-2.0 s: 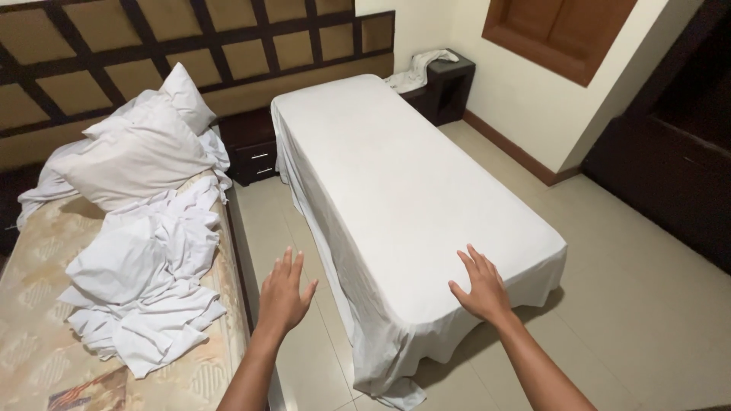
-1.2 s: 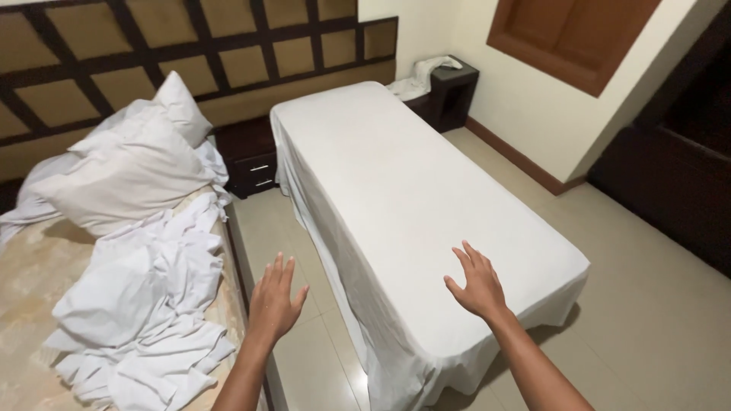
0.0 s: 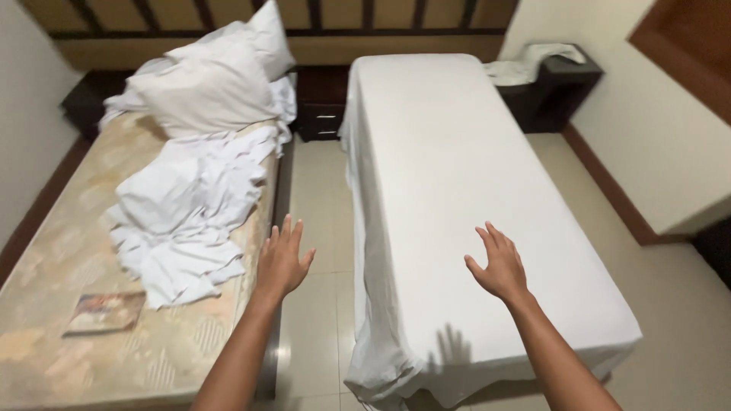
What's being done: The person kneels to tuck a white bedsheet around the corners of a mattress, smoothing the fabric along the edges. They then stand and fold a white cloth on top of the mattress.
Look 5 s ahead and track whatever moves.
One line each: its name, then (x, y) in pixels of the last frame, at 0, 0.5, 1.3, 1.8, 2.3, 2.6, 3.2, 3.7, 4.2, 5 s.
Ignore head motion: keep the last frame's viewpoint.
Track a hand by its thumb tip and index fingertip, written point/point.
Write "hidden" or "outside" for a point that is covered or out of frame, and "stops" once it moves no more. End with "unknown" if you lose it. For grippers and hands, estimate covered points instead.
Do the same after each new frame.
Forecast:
crumpled white bedsheet: (177, 223) (177, 223) (177, 223) (177, 223) (177, 223) (177, 223) (177, 223) (177, 223) (216, 210) (214, 208)
left hand: (311, 250)/(298, 221) (268, 271)/(245, 244) (194, 227)/(171, 207) (186, 202)/(166, 186) (187, 171)/(168, 159) (190, 165)/(170, 155) (187, 172)/(170, 163) (193, 188)/(177, 180) (201, 193)/(185, 181) (195, 188)/(195, 187)
right hand: (468, 259)/(480, 228) (411, 238)/(415, 207) (310, 190)/(311, 164) (288, 167)/(287, 143) (272, 139)/(268, 119) (262, 133)/(257, 115) (240, 140)/(236, 127) (223, 168)/(220, 158) (212, 183)/(204, 168) (207, 183)/(196, 170)

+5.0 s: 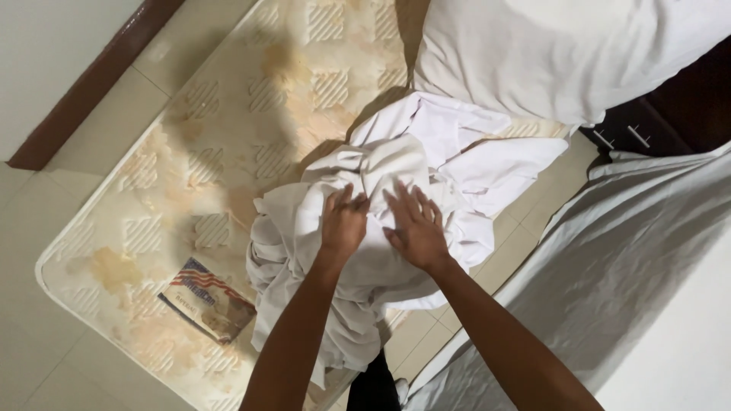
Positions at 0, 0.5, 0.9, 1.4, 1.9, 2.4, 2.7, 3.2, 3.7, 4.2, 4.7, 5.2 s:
crumpled white bedsheet: (365, 240) (355, 251) (352, 243) (352, 240) (357, 249) (388, 274) (377, 286) (369, 279) (378, 271) (377, 261) (377, 254) (374, 250)
left hand: (363, 210)/(365, 204) (372, 247)/(372, 230) (355, 240)/(357, 219) (364, 251)/(363, 222) (382, 237)/(382, 228) (456, 266)/(458, 257) (452, 282)/(456, 263) (417, 275)/(411, 248) (421, 271)/(421, 243) (403, 256)/(410, 228) (393, 262)/(397, 232) (377, 263)/(383, 239)
right hand: (387, 232)/(388, 193) (386, 243)/(372, 219) (383, 247)/(373, 225) (387, 245)/(375, 227) (401, 245)/(394, 224) (459, 274)/(470, 242) (466, 284)/(465, 256) (431, 273)/(427, 246) (422, 280)/(426, 237) (426, 289)/(419, 260) (425, 283)/(425, 236) (400, 272)/(401, 235)

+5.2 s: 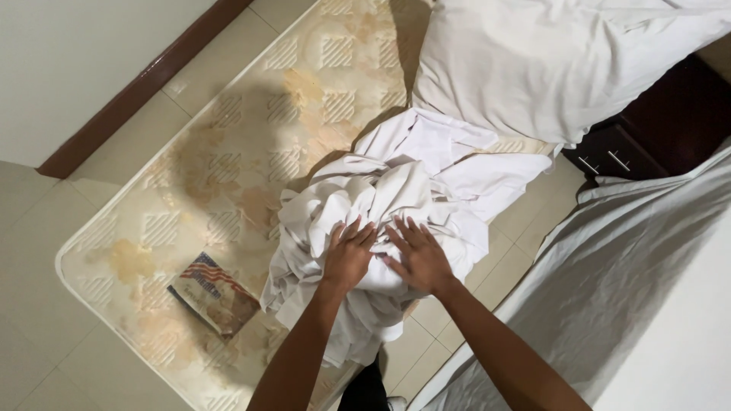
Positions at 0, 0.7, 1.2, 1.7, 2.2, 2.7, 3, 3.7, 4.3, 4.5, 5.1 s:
crumpled white bedsheet: (368, 245) (366, 241) (370, 247) (395, 253) (504, 284) (698, 382) outside outside outside outside outside
left hand: (369, 253)/(374, 232) (375, 252)/(378, 239) (377, 257)/(384, 229) (420, 253)/(438, 228) (593, 308)/(630, 273) outside outside outside outside outside outside
right hand: (388, 259)/(389, 226) (382, 251)/(379, 226) (401, 253)/(393, 232) (460, 256)/(451, 228) (614, 307)/(638, 281) outside outside outside outside outside outside

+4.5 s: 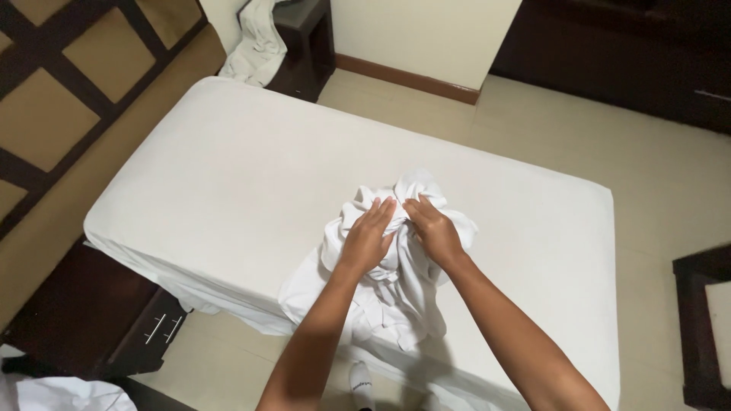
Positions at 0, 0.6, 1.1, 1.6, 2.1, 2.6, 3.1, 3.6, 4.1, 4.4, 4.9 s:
crumpled white bedsheet: (383, 260) (381, 257) (378, 255) (372, 255) (375, 264) (380, 271) (389, 276) (391, 279) (398, 275) (401, 281) (406, 287)
left hand: (392, 235)/(395, 202) (386, 223)/(395, 213) (393, 235)/(400, 215) (354, 273)/(355, 227) (354, 251)/(367, 236) (381, 251)/(387, 235) (380, 242)/(384, 226) (419, 248)/(425, 233) (391, 241)/(393, 229) (409, 223)/(416, 212) (423, 234)/(427, 228)
right hand: (417, 225)/(405, 204) (414, 227)/(407, 206) (409, 232)/(400, 214) (411, 231)/(401, 212) (397, 240)/(396, 218) (409, 251)/(401, 235) (451, 246)/(443, 228) (435, 252)/(429, 231) (464, 239)/(454, 218) (466, 244)/(467, 215) (461, 252)/(448, 225)

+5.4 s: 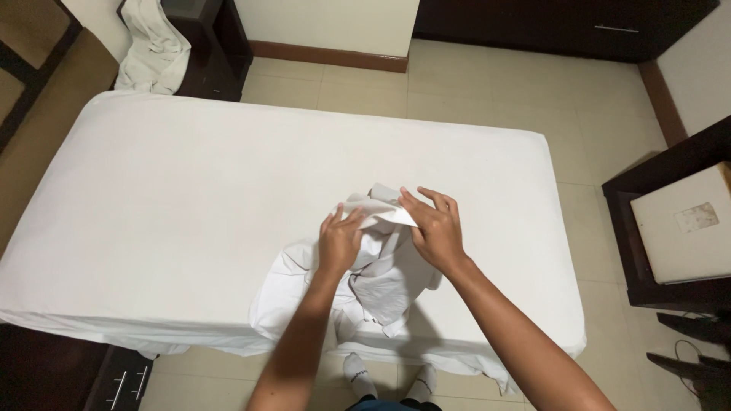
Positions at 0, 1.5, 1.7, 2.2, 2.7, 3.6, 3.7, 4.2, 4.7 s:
left hand: (361, 231)/(365, 216) (373, 230)/(383, 215) (361, 232)/(364, 214) (368, 216)/(374, 207) (381, 230)/(371, 209) (370, 226)/(373, 207) (369, 230)/(364, 211) (343, 215)/(346, 210) (386, 219)/(387, 211)
right hand: (418, 222)/(400, 198) (396, 234)/(385, 213) (407, 226)/(394, 211) (403, 227)/(408, 201) (411, 214)/(401, 202) (402, 226)/(384, 203) (403, 226)/(384, 200) (427, 218)/(415, 193) (405, 231)/(393, 206)

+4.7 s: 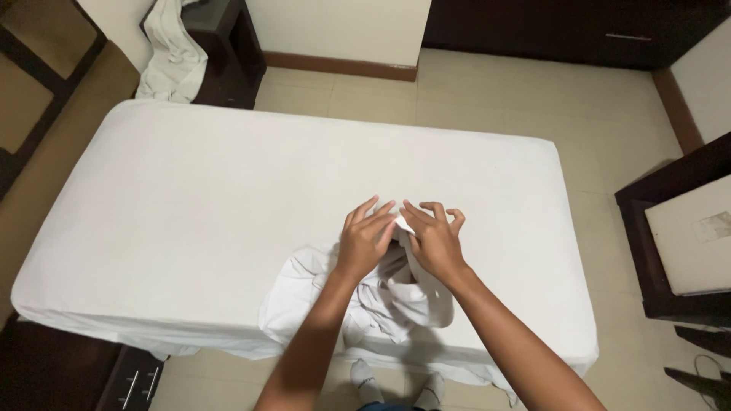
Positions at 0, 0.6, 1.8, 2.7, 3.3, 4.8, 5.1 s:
crumpled white bedsheet: (368, 288) (376, 280) (373, 285) (353, 300) (340, 309) (330, 324) (327, 314)
left hand: (393, 225)/(394, 217) (361, 230)/(365, 221) (356, 214)/(363, 195) (360, 231)/(360, 206) (344, 229)/(354, 199) (333, 237)/(340, 211) (296, 240)/(298, 207)
right hand: (412, 238)/(400, 212) (433, 218)/(421, 190) (449, 224)/(437, 202) (448, 223)/(428, 197) (382, 245)/(388, 200) (355, 245)/(345, 220) (370, 231)/(356, 216)

